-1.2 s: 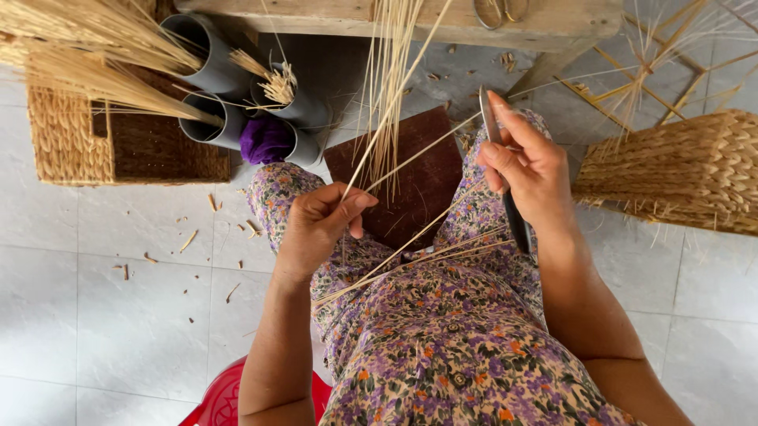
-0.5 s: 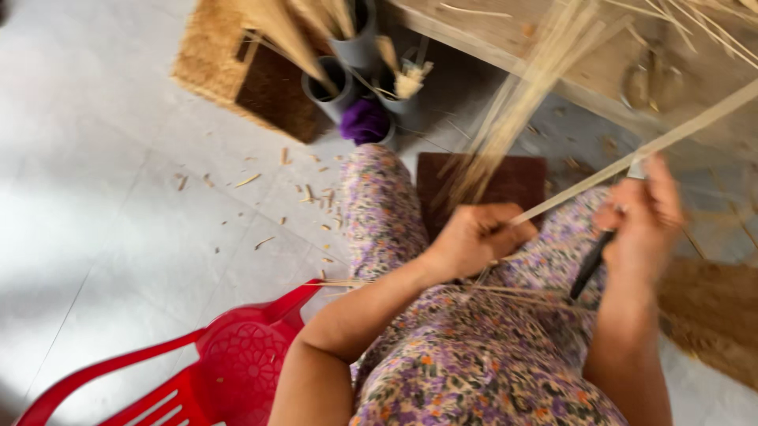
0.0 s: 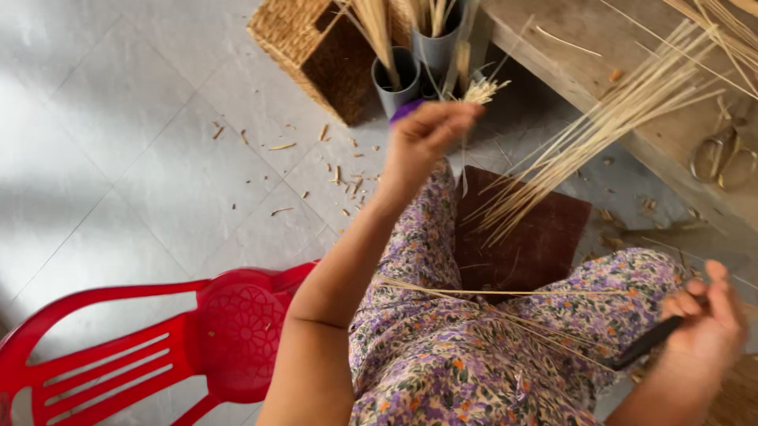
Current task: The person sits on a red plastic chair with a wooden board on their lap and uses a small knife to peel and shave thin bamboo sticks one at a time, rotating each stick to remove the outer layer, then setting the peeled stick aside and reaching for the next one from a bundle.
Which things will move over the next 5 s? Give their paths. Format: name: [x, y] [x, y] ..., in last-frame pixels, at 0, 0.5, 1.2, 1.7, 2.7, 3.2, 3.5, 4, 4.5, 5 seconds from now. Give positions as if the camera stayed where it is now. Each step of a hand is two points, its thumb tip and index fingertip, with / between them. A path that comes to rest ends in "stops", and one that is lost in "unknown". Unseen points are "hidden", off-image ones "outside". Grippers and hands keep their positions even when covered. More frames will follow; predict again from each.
small black-handled knife: [673, 324] [649, 314] [650, 316] [616, 308] [604, 303] [633, 312] [697, 337] [586, 316] stops
thin bamboo stick: [456, 65] [427, 34] hidden hidden hidden hidden hidden hidden hidden hidden
thin bamboo stick: hidden hidden [436, 53] [624, 152] [609, 266] [595, 289] [577, 266] [592, 277] stops
left hand: [462, 122]/[471, 113] [445, 28]/[443, 18] [438, 60]/[439, 51] [501, 193]/[507, 186] [529, 269]/[538, 264] [531, 290]/[537, 288] [517, 275]/[524, 275] [532, 285]/[539, 287] [535, 292]/[540, 292] [534, 296]/[540, 294]
right hand: [723, 272]/[715, 260] [686, 266]/[683, 248] [682, 272]/[684, 253] [631, 271]/[643, 238] [595, 287]/[609, 258] [640, 297]/[640, 285] [713, 315]/[724, 282] [581, 302]/[580, 272] [583, 295]/[584, 277] [589, 293]/[587, 286]

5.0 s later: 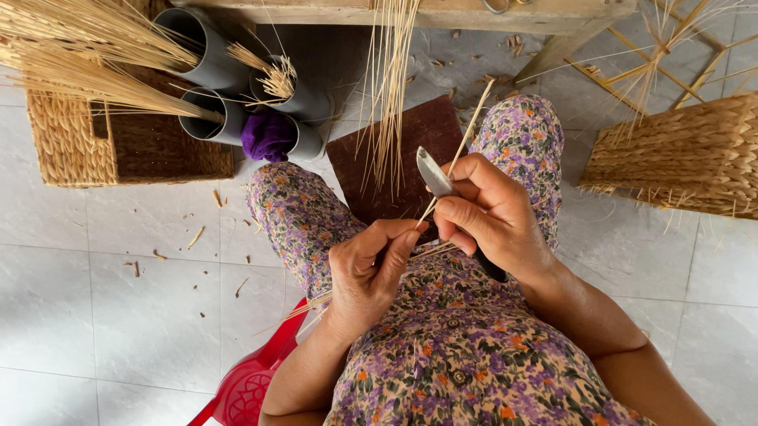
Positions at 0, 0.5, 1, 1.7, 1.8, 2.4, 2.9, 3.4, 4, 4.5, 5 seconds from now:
small black-handled knife: [458, 212] [508, 191] [472, 213] [545, 174] [491, 214] [558, 157] [469, 210] [462, 209] [463, 204] [471, 198] [458, 233]
thin bamboo stick: [445, 178] [418, 178] [434, 182] [433, 177] [445, 178] [421, 177] [466, 144] [476, 128] [466, 141] [466, 140] [439, 115]
left hand: [411, 233]/[417, 226] [385, 231]/[394, 224] [394, 236]/[400, 228] [393, 228]/[400, 221] [398, 228]/[404, 221] [381, 227]/[388, 221] [394, 222]/[402, 215] [394, 228]/[398, 222] [388, 233]/[391, 230] [387, 229]/[389, 225] [377, 223]/[385, 212]
right hand: [447, 196]/[445, 190] [503, 181]/[525, 104] [453, 219]/[440, 175] [548, 148]/[544, 99] [484, 197]/[474, 147] [549, 130]/[535, 91] [452, 200]/[432, 165] [452, 192]/[433, 172] [447, 193]/[430, 175] [450, 181]/[431, 167] [466, 227]/[432, 209]

